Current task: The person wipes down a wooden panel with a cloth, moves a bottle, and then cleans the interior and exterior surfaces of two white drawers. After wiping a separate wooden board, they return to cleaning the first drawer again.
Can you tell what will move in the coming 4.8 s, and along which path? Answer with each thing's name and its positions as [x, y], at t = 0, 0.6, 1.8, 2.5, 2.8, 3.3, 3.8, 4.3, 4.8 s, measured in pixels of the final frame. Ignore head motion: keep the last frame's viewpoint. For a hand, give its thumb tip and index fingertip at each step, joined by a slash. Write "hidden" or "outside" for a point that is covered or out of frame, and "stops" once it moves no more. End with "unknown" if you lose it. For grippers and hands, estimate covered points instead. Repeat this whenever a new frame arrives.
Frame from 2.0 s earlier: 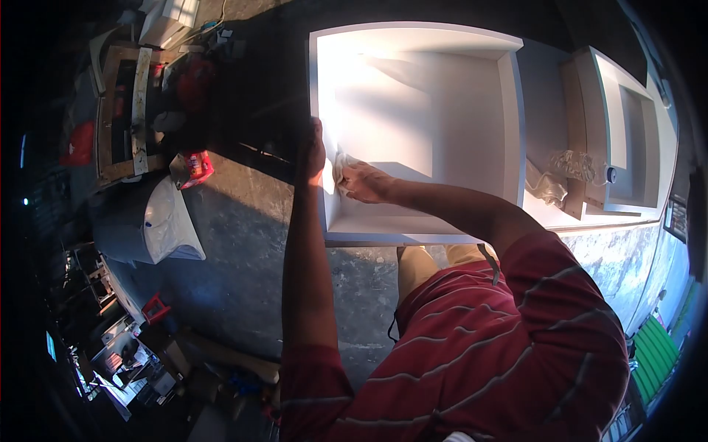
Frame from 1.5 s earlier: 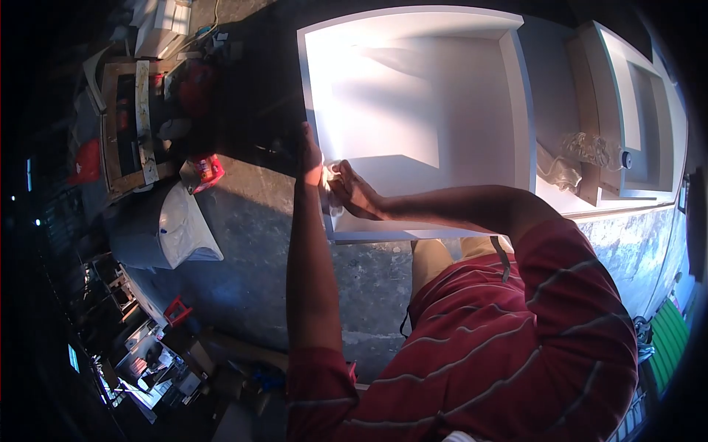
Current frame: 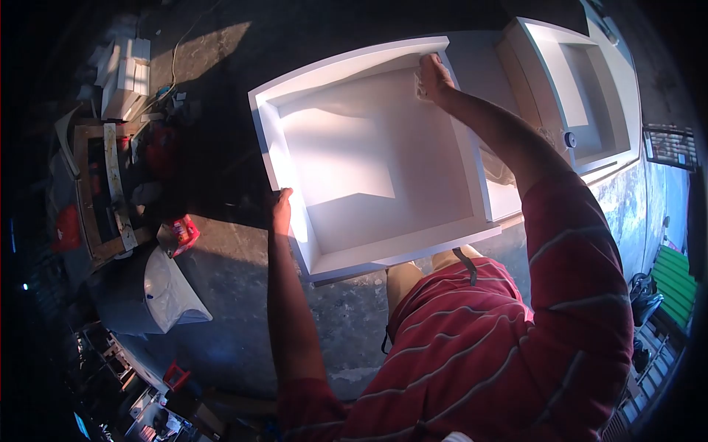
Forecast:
crumpled white cloth: [423, 83] [419, 70] [442, 32] [450, 126] [475, 194] [547, 215] [491, 220] [535, 246] [487, 171]
large white drawer: [371, 160] [364, 159] [356, 156] [367, 154] [366, 151] [373, 154] [371, 150] [370, 149] [372, 156]
left hand: [289, 190]/[292, 189] [289, 186]/[282, 187] [287, 186]/[285, 187] [284, 186]/[283, 190] [281, 181]/[285, 184] [287, 182]/[289, 188] [285, 178]/[285, 180] [282, 174]/[281, 177] [291, 178]/[290, 180]
right hand: [438, 80]/[433, 71] [409, 84]/[415, 68] [451, 37]/[460, 22] [461, 128]/[461, 117] [494, 202]/[488, 192] [559, 211]/[556, 209] [491, 234]/[503, 216] [542, 252]/[549, 244] [483, 200]/[491, 173]

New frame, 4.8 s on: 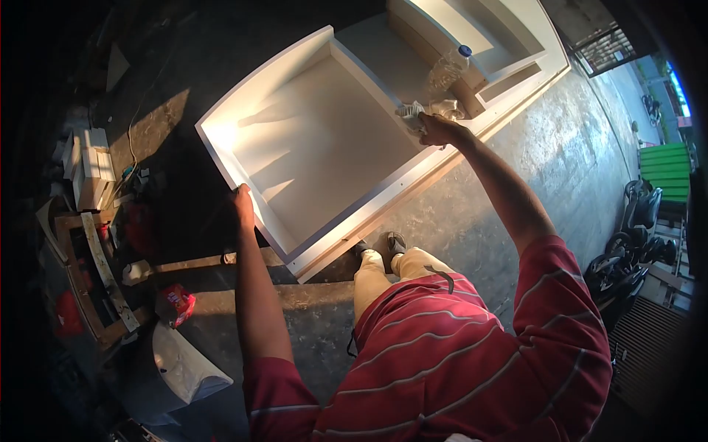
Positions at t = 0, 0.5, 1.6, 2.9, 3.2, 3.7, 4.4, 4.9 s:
crumpled white cloth: [412, 116] [352, 59] [406, 113] [419, 135] [388, 164] [308, 231] [298, 218] [297, 232]
right hand: [419, 141]/[417, 117] [358, 65]/[347, 53] [415, 107]/[419, 107] [420, 123]/[421, 114] [398, 160]/[396, 158] [303, 233]/[304, 233] [293, 218]/[303, 220] [308, 228]/[307, 229]

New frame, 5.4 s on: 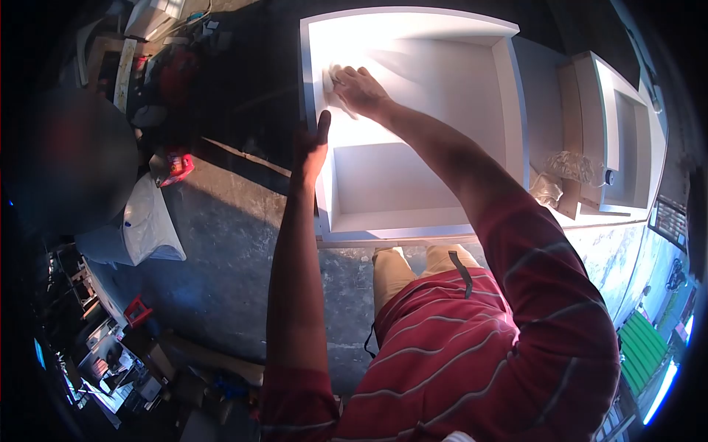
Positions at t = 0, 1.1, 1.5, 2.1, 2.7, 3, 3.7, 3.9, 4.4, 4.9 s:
crumpled white cloth: [335, 88] [468, 63] [350, 71] [512, 26] [505, 37] [437, 18] [312, 172] [330, 153] [343, 186] [359, 220]
left hand: [330, 107]/[324, 114] [325, 120]/[316, 119] [323, 121]/[318, 119] [324, 122]/[312, 122] [324, 120]/[316, 118] [325, 122]/[314, 118] [245, 162]/[254, 139] [254, 242]/[255, 227] [315, 227]/[313, 215] [321, 218]/[318, 207]
right hand: [342, 89]/[341, 88] [471, 57]/[473, 55] [354, 64]/[352, 60] [502, 30]/[506, 24] [513, 30]/[513, 27] outside/[400, 1] [321, 186]/[301, 171] [346, 151]/[352, 125] [351, 186]/[345, 181] [363, 221]/[360, 214]

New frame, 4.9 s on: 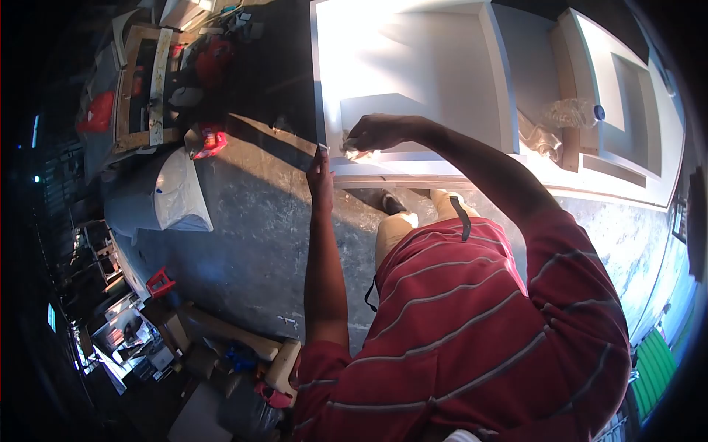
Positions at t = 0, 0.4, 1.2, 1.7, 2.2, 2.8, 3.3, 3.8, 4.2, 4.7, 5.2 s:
crumpled white cloth: [354, 147] [486, 147] [340, 181] [514, 175] [384, 166] [516, 164] [301, 177] [485, 161] [521, 171] [362, 163] [345, 201]
left hand: [324, 149]/[325, 145] [301, 199]/[301, 188] [340, 313]/[341, 309] [334, 188]/[338, 179] [415, 149]/[422, 141] [370, 142]/[381, 136] [364, 140]/[378, 139] [370, 156]/[378, 145] [367, 158]/[375, 145] [373, 157]/[376, 142] [369, 154]/[381, 139]
right hand: [356, 146]/[356, 144] [485, 157]/[483, 145] [358, 184]/[362, 173] [522, 178]/[526, 175] [372, 162]/[384, 156] [509, 161]/[518, 157] [319, 170]/[322, 160] [479, 161]/[488, 157] [514, 168]/[522, 165] [334, 167]/[342, 162] [348, 208]/[348, 201]

